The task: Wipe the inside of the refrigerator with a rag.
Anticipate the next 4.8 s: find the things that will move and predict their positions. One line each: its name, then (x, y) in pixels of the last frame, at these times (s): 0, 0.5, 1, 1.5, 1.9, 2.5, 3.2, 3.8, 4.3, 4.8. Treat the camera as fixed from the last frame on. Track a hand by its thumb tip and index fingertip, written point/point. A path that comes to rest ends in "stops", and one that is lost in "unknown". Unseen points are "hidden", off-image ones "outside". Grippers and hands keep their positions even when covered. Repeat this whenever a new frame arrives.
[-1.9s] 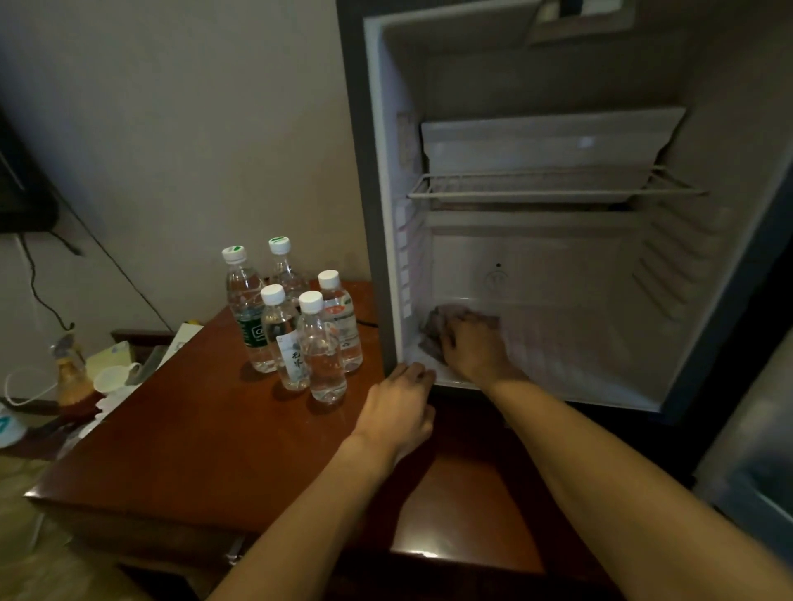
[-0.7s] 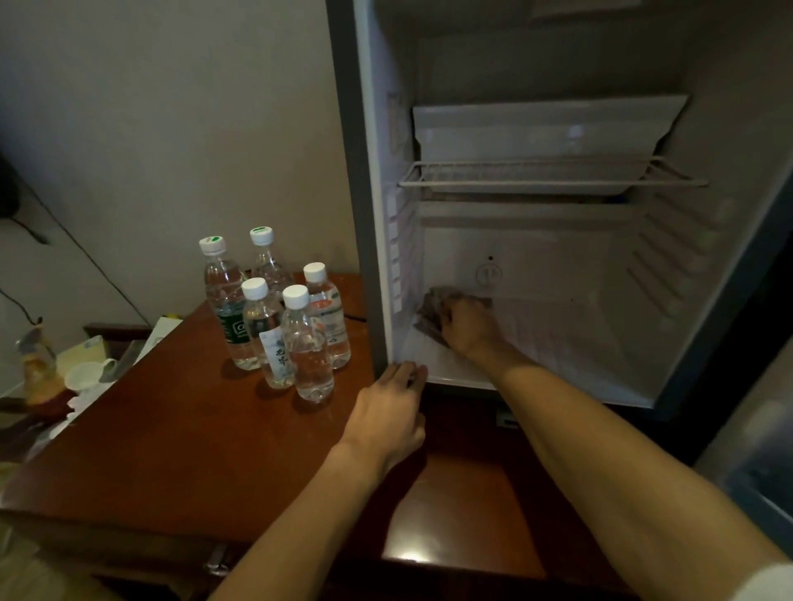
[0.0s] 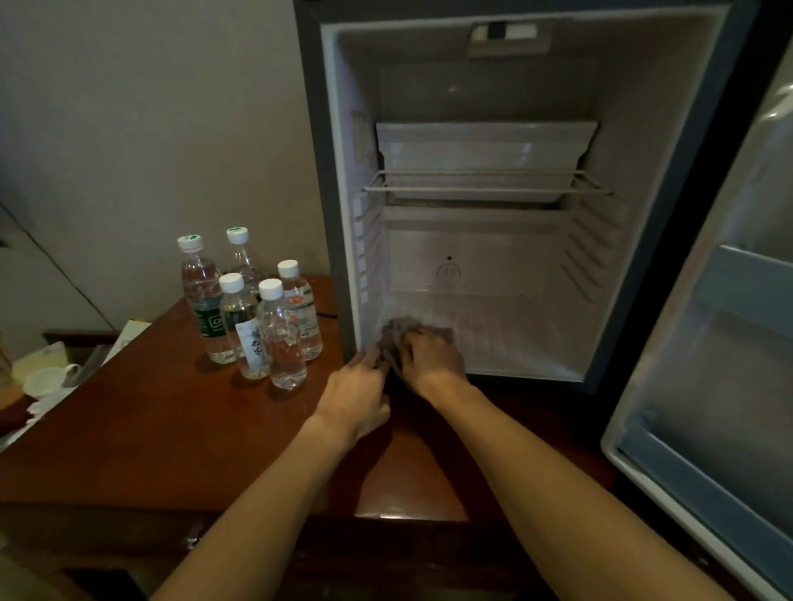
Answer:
gray-brown rag: (413, 341) (413, 301) (412, 339) (410, 327) (409, 298) (411, 345) (412, 301) (412, 337) (413, 325) (412, 309)
left hand: (382, 395)/(386, 364) (387, 391)/(393, 343) (384, 398)/(389, 360) (386, 396)/(390, 352) (385, 400)/(391, 352) (384, 399)/(388, 367) (384, 393)/(391, 350) (388, 391)/(391, 358) (396, 384)/(393, 364) (402, 378)/(398, 352)
right hand: (400, 344)/(404, 345) (408, 304)/(409, 307) (400, 347)/(405, 343) (382, 337)/(399, 334) (393, 303)/(400, 297) (400, 351)/(401, 347) (400, 305)/(405, 305) (396, 344)/(398, 331) (403, 326)/(403, 326) (395, 313)/(405, 307)

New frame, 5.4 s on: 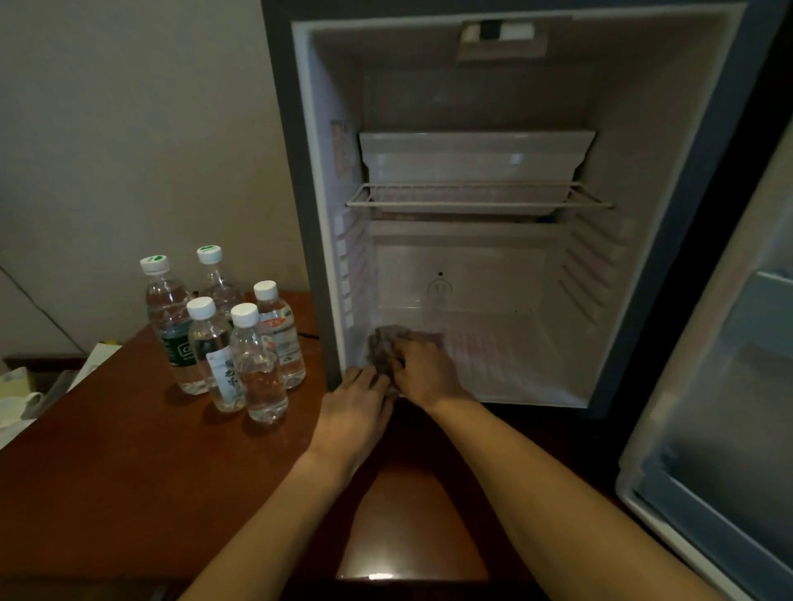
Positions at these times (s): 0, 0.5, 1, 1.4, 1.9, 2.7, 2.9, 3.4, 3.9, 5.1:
gray-brown rag: (401, 348) (403, 319) (403, 356) (402, 326) (403, 340) (410, 327) (410, 319) (418, 369) (436, 352) (434, 364)
left hand: (391, 396)/(382, 392) (396, 392)/(383, 393) (383, 411)/(379, 397) (395, 402)/(382, 398) (396, 401)/(384, 396) (395, 403)/(383, 384) (398, 397)/(384, 385) (391, 406)/(383, 390) (414, 399)/(403, 372) (407, 406)/(393, 385)
right hand: (393, 358)/(393, 356) (391, 322)/(395, 321) (389, 362)/(389, 352) (384, 325)/(395, 328) (389, 342)/(394, 341) (396, 329)/(410, 336) (402, 320)/(407, 321) (405, 380)/(408, 370) (420, 355)/(428, 355) (425, 361)/(429, 365)

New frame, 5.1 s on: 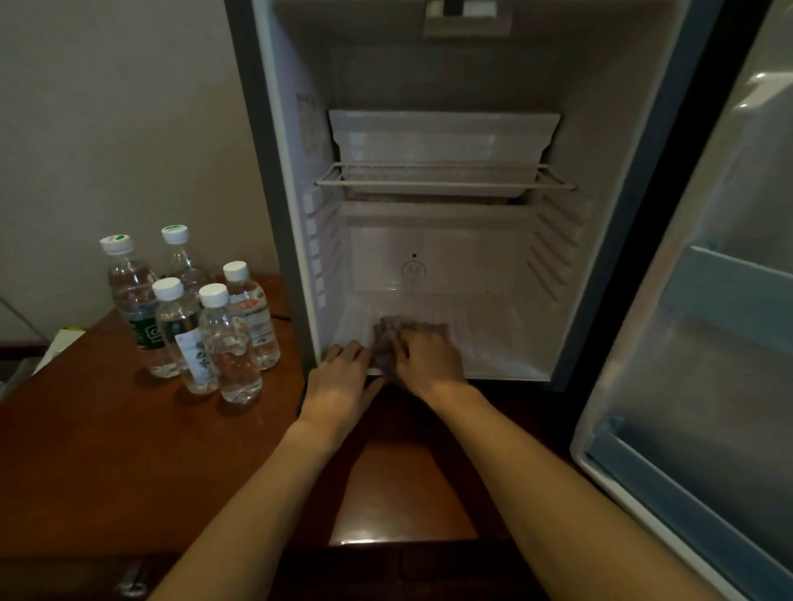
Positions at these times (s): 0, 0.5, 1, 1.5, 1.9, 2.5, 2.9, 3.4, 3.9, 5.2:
gray-brown rag: (406, 342) (405, 301) (407, 357) (405, 321) (406, 308) (411, 361) (412, 313) (416, 333) (438, 354) (447, 356)
left hand: (381, 383)/(367, 364) (388, 371)/(372, 347) (378, 379)/(368, 359) (387, 374)/(370, 352) stops
right hand: (397, 339)/(402, 344) (395, 302)/(401, 308) (384, 363)/(402, 364) (394, 325)/(401, 328) (389, 311)/(401, 317) (388, 363)/(406, 363) (402, 315)/(410, 322) (396, 337)/(408, 338) (432, 349)/(437, 352) (439, 349)/(443, 357)

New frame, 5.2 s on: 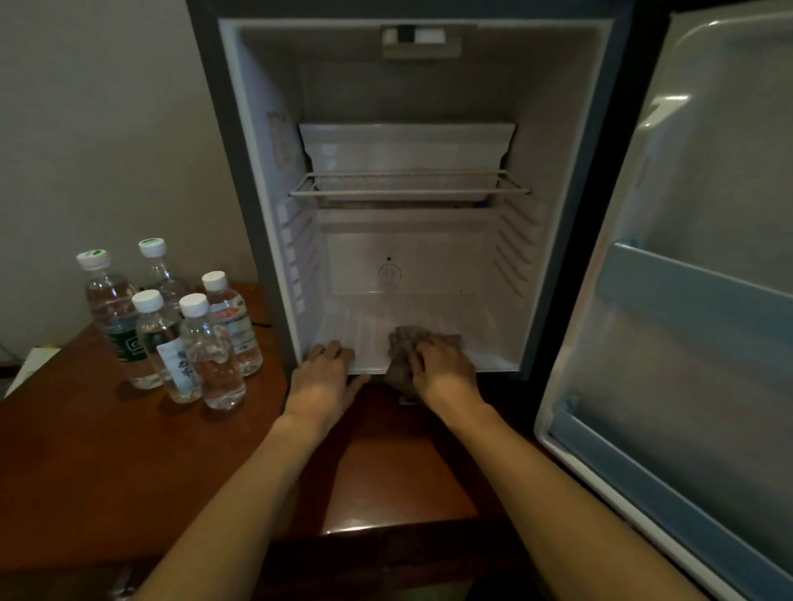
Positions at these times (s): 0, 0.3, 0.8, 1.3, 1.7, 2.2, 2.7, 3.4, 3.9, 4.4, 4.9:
gray-brown rag: (420, 353) (413, 318) (413, 317) (419, 353) (413, 311) (404, 334) (398, 333) (390, 321) (400, 352) (393, 306) (400, 351)
left hand: (367, 373)/(349, 354) (365, 371)/(347, 352) (366, 370)/(349, 353) (365, 373)/(350, 353) (364, 370)/(348, 350) (365, 374)/(351, 354) (367, 373)/(358, 347) (368, 371)/(359, 342) (365, 375)/(358, 348) (368, 367)/(357, 339) (364, 380)/(360, 354)
right hand: (412, 346)/(417, 354) (405, 319)/(409, 323) (401, 320)/(409, 323) (412, 349)/(415, 352) (402, 309)/(408, 312) (397, 338)/(401, 342) (374, 344)/(385, 341) (375, 331)/(377, 322) (383, 357)/(387, 351) (376, 314)/(377, 303) (385, 371)/(390, 375)

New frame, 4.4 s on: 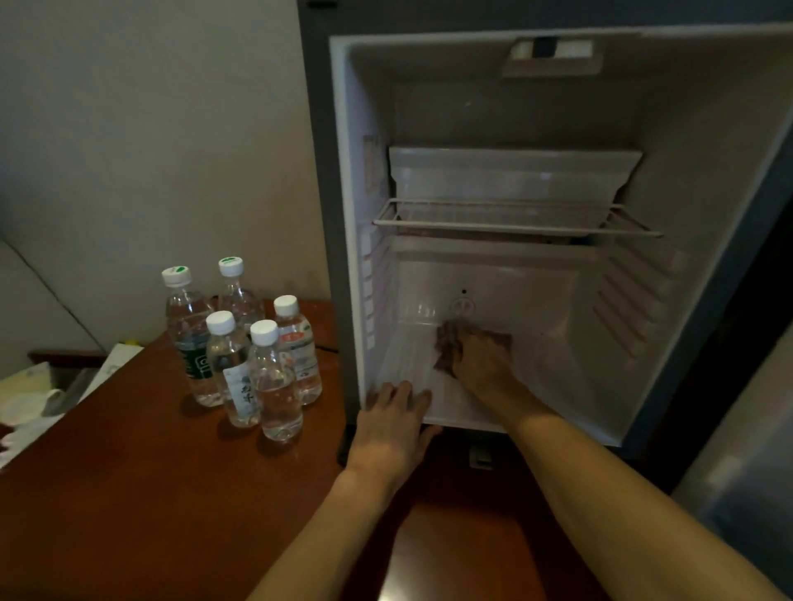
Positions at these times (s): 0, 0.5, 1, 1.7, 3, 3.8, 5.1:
gray-brown rag: (468, 346) (478, 404) (473, 379) (473, 370) (471, 362) (473, 374) (476, 378)
left hand: (438, 418)/(427, 382) (433, 430)/(429, 399) (437, 447)/(428, 413) (441, 418)/(431, 382) (440, 416)/(430, 379) (439, 422)/(427, 389) (439, 421)/(429, 386)
right hand: (448, 354)/(450, 341) (460, 426)/(463, 431) (458, 380)/(459, 378) (445, 381)/(451, 376) (446, 370)/(455, 363) (454, 377)/(458, 377) (457, 376)/(460, 377)

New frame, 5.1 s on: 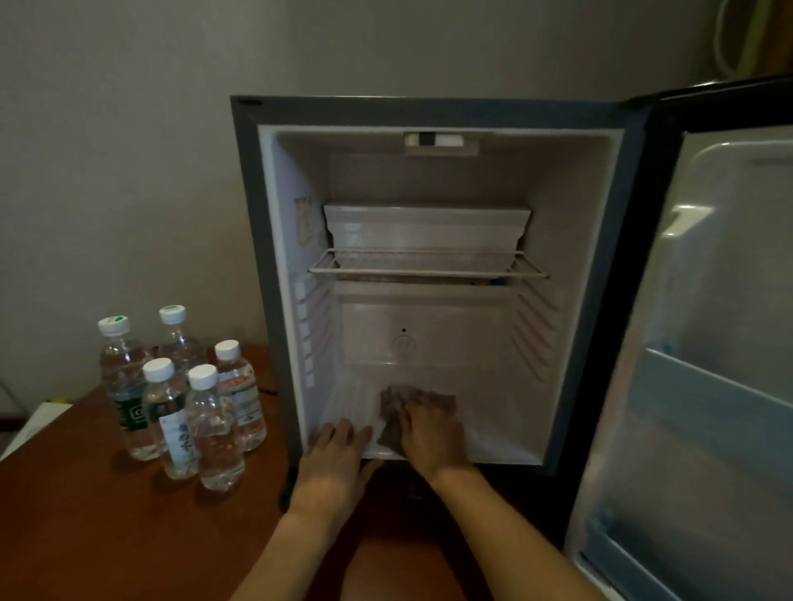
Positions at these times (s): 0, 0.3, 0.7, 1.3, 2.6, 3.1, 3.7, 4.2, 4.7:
gray-brown rag: (414, 410) (412, 383) (413, 414) (426, 407) (461, 419) (456, 390) (469, 441) (468, 401) (472, 411)
left hand: (379, 455)/(371, 422) (378, 452)/(370, 418) (379, 454)/(371, 422) (381, 452)/(370, 419) (381, 451)/(370, 420) (381, 451)/(371, 419) (416, 458)/(399, 423) (429, 456)/(422, 419) (428, 458)/(421, 424)
right hand: (394, 410)/(401, 411) (396, 384)/(398, 378) (397, 417)/(403, 410) (420, 402)/(420, 403) (455, 412)/(453, 416) (448, 388)/(454, 387) (463, 461)/(464, 464) (460, 397)/(462, 403) (463, 413)/(465, 413)

